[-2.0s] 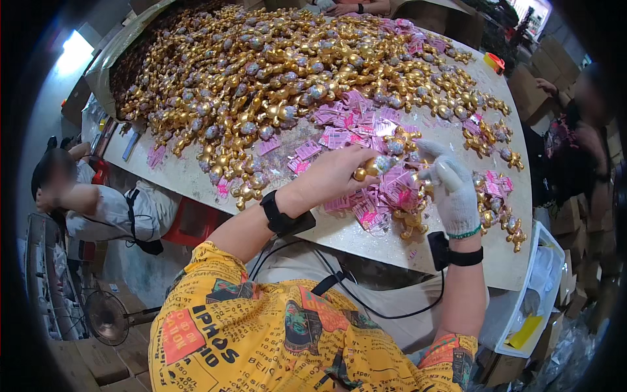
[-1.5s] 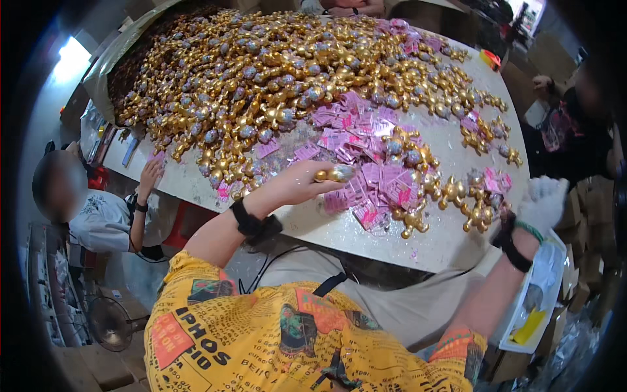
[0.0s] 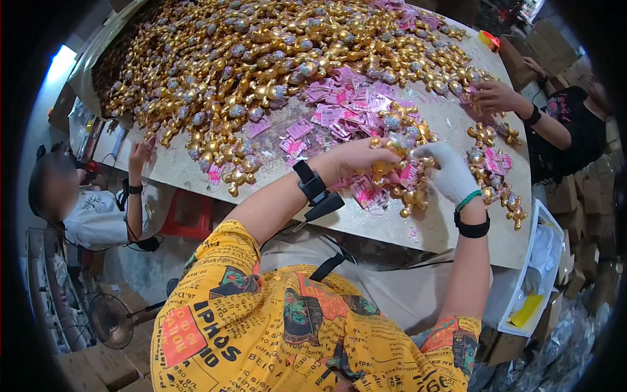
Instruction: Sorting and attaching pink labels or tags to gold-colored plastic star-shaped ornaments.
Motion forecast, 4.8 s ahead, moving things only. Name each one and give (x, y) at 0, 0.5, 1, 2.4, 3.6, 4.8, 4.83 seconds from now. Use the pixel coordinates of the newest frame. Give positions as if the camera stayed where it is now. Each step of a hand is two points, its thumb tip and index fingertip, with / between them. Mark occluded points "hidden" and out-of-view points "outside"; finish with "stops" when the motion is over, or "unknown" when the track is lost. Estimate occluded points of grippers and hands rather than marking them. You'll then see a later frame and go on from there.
gold plastic ornament with glittery head: (389, 153) (384, 147) (383, 147) (366, 136) (386, 135) (395, 135) (395, 135)
pink paper tag: hidden hidden (401, 172) (390, 152) (403, 158) (410, 165) (410, 165)
left hand: (397, 156)/(404, 161) (393, 150)/(395, 151) (393, 151)/(396, 152) (372, 127)/(384, 133) (393, 128)/(405, 131) (404, 138)/(410, 140) (403, 138)/(409, 139)
right hand: (426, 166)/(421, 157) (420, 172)/(411, 158) (423, 168)/(424, 165) (401, 165)/(401, 155) (417, 154)/(416, 136) (430, 143)/(427, 133) (430, 142)/(427, 132)

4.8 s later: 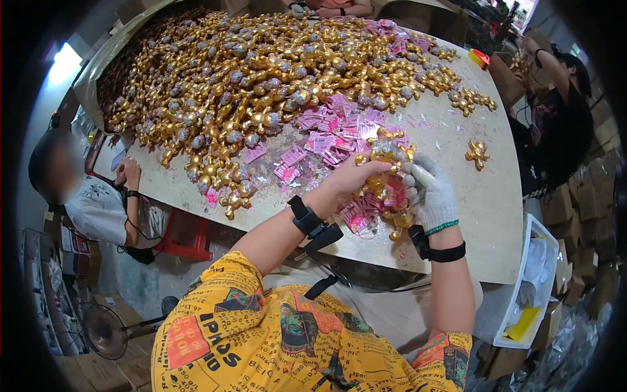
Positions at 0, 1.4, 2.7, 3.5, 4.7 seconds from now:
gold plastic ornament with glittery head: (382, 162) (377, 148) (384, 157) (383, 153) (388, 157)
pink paper tag: (396, 191) (397, 173) (394, 183) (391, 178) (397, 179)
left hand: (390, 165)/(396, 165) (361, 142)/(370, 140) (377, 147)/(381, 152) (368, 140)/(384, 141) (376, 143)/(384, 143)

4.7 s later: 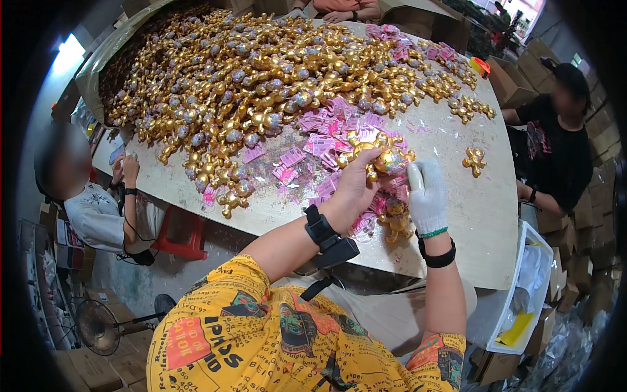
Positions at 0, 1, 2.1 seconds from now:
left hand: (375, 148)/(383, 148) (375, 147)/(381, 147) (388, 148)/(388, 147)

